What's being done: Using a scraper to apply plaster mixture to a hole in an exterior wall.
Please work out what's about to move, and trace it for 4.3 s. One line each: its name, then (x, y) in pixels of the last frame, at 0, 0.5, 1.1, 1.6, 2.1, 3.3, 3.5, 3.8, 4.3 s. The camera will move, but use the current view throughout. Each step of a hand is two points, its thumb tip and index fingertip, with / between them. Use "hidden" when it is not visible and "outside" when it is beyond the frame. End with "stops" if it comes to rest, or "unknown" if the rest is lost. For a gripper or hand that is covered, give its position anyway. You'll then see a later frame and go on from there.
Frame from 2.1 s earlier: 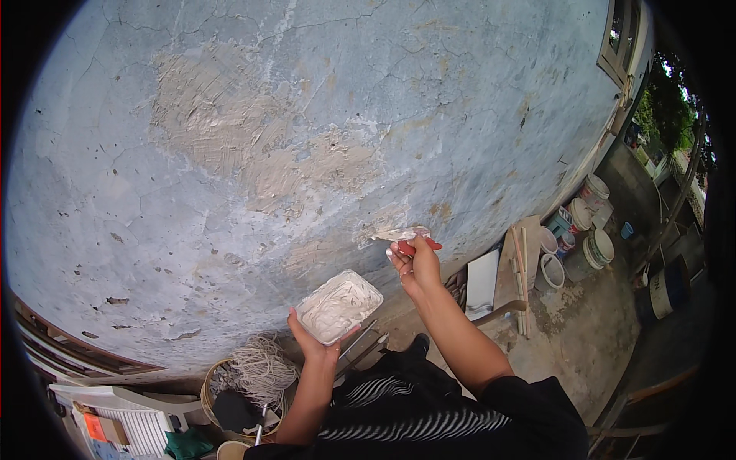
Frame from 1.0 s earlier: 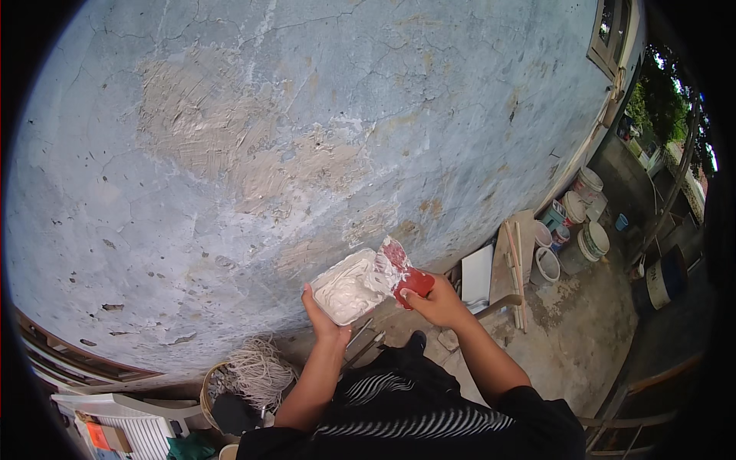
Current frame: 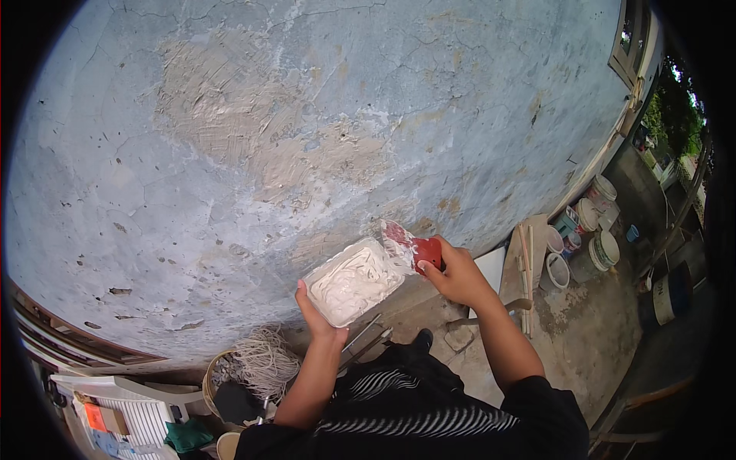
white plastic tub of plaster: (353, 282) (350, 284) (352, 290) (348, 291) (338, 296) stops
red plastic scraper: (411, 250) (403, 254) (405, 258) (421, 242) (408, 229) (408, 223) (415, 230) (410, 248) (416, 245)
left hand: (299, 281)/(330, 267) (296, 283)/(328, 267) (301, 287)/(331, 272) (297, 293)/(329, 276) (289, 300)/(318, 282) stops
right hand: (422, 266)/(426, 244) (418, 265)/(415, 247) (421, 267)/(415, 254) (426, 249)/(417, 247) (412, 234)/(404, 230) (413, 220)/(406, 221) (422, 234)/(417, 232) (415, 248)/(407, 250) (421, 247)/(416, 246)

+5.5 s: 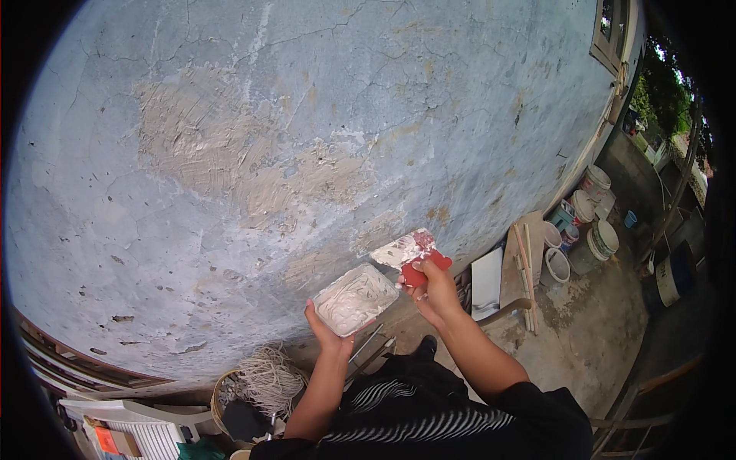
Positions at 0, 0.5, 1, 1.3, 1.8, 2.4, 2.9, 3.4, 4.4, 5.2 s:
white plastic tub of plaster: (355, 300) (361, 297) (337, 311) (328, 320) (326, 320) (327, 320) (325, 324) (329, 320) stops
red plastic scraper: (413, 254) (400, 328) (392, 251) (381, 246) (396, 276) (392, 243) (413, 242) (396, 228) (404, 250) (394, 251)
left hand: (307, 300)/(336, 287) (312, 291)/(345, 280) (289, 317)/(318, 299) (280, 326)/(308, 308) (279, 327)/(307, 309) (280, 327)/(308, 309) (278, 332)/(305, 312) (281, 329)/(309, 309) (282, 328)/(310, 309) (286, 325)/(314, 307)
right hand: (417, 261)/(411, 262) (427, 332)/(423, 322) (398, 267)/(391, 263) (380, 256)/(376, 252) (399, 284)/(395, 282) (389, 239)/(385, 243) (416, 244)/(412, 247) (395, 224)/(390, 227) (407, 252)/(402, 255) (394, 246)/(391, 250)

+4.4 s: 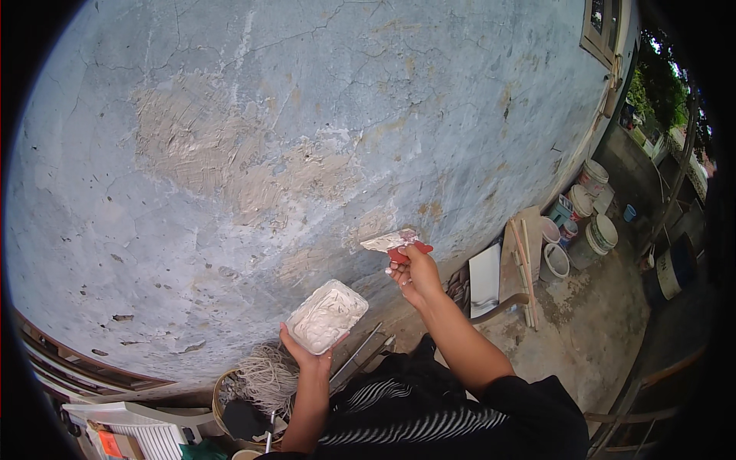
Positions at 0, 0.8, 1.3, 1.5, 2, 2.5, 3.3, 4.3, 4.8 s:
white plastic tub of plaster: (327, 317) (331, 314) (328, 314) (329, 313) (330, 314) (332, 314) (350, 309) stops
red plastic scraper: (399, 245) (389, 247) (408, 249) (401, 240) (408, 210) (406, 227) (377, 288) (393, 279) (414, 259)
left hand: (280, 324)/(308, 306) (284, 321)/(312, 304) (281, 321)/(309, 303) (282, 319)/(311, 301) (283, 320)/(311, 303) (285, 319)/(313, 303) (298, 304)/(329, 292) stops
right hand: (402, 248)/(397, 251) (389, 242)/(386, 246) (410, 250)/(405, 254) (403, 233)/(399, 237) (411, 201)/(408, 205) (407, 221)/(404, 225) (396, 296)/(395, 289) (405, 289)/(401, 275) (427, 271)/(423, 263)

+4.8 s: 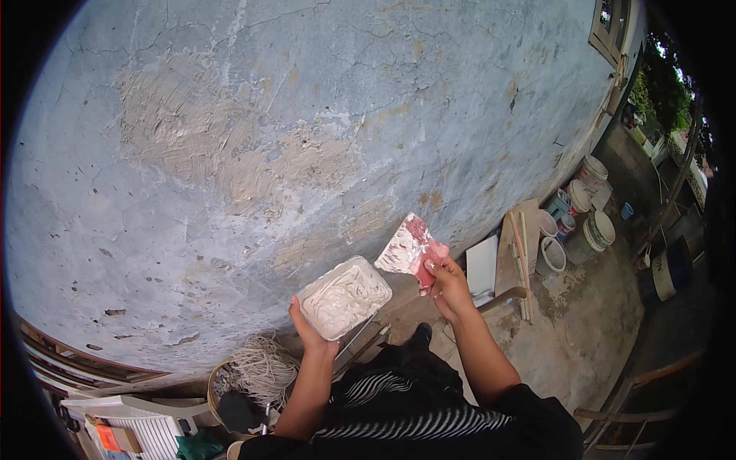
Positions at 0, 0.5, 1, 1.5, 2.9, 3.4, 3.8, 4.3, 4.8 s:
white plastic tub of plaster: (344, 298) (355, 281) (363, 275) (363, 274) (350, 290) (350, 301) (371, 299) (383, 298) (412, 300)
red plastic scraper: (413, 251) (422, 229) (414, 218) (418, 226) (396, 240) (381, 319) (428, 291) (450, 304) (446, 266)
left hand: (292, 296)/(322, 282) (304, 282)/(338, 267) (315, 274)/(348, 262) (314, 273)/(346, 260) (300, 287)/(332, 274) (300, 297)/(332, 284) (323, 298)/(355, 284) (338, 310)/(361, 291) (374, 325)/(385, 294)
right hand: (426, 264)/(422, 255) (433, 242)/(430, 236) (419, 233)/(422, 221) (420, 235)/(423, 226) (409, 245)/(407, 243) (412, 321)/(404, 316) (448, 296)/(444, 288) (472, 297)/(468, 294) (459, 267)/(451, 263)

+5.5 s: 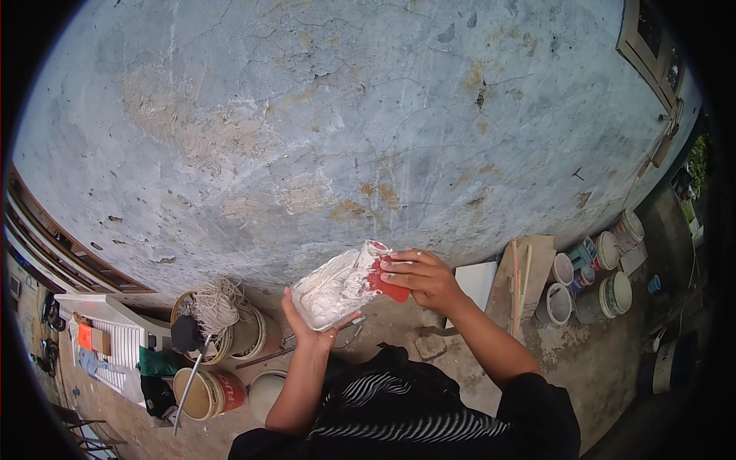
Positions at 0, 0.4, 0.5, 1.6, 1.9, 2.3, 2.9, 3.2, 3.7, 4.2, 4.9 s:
white plastic tub of plaster: (335, 289) (326, 264) (328, 262) (320, 263) (316, 265) (300, 292) (285, 296) (284, 291) (281, 284) stops
red plastic scraper: (379, 273) (377, 278) (374, 284) (371, 292) (409, 245) (405, 271) (368, 208) (370, 202) (373, 220) (368, 212) (376, 217)
left hand: (283, 289)/(319, 275) (276, 267)/(310, 253) (278, 265)/(310, 250) (274, 270)/(305, 252) (265, 276)/(296, 255) (253, 304)/(282, 281) (239, 307)/(268, 286) (236, 301)/(266, 281) (233, 291)/(264, 273) stops
right hand: (410, 277)/(388, 274) (410, 286)/(386, 285) (408, 290)/(383, 290) (402, 297)/(378, 294) (421, 261)/(417, 250) (415, 263)/(418, 253) (382, 213)/(374, 209) (381, 208)/(374, 205) (377, 227)/(375, 224) (383, 215)/(377, 209) (387, 219)/(383, 213)

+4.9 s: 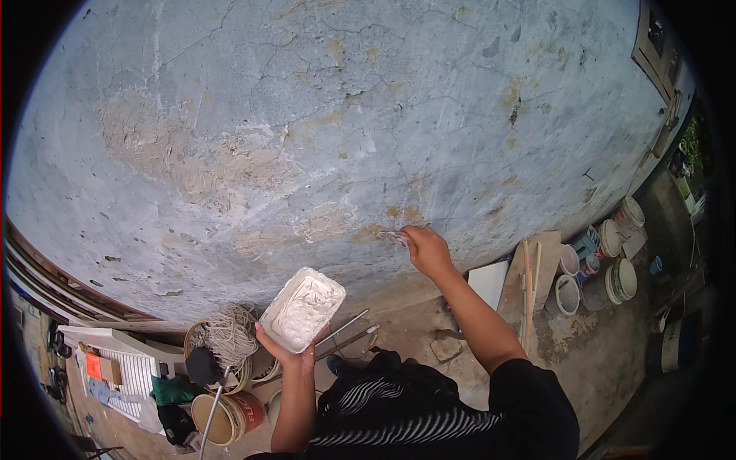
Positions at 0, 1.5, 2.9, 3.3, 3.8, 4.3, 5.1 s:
white plastic tub of plaster: (302, 310) (300, 313) (301, 317) (308, 314) (308, 317) (314, 320) (323, 333)
red plastic scraper: (399, 237) (404, 238) (412, 245) (406, 246) (402, 239) stops
left hand: (255, 325)/(282, 301) (251, 327)/(279, 303) (249, 327)/(278, 303) (257, 325)/(286, 302) (258, 331)/(286, 306) (264, 335)/(293, 309) (274, 351)/(299, 321)
right hand: (411, 238)/(407, 232) (418, 238)/(409, 235) (419, 252)/(418, 244) (417, 253)/(416, 245) (415, 249)/(412, 240) (423, 243)/(419, 234) (418, 247)/(410, 238)

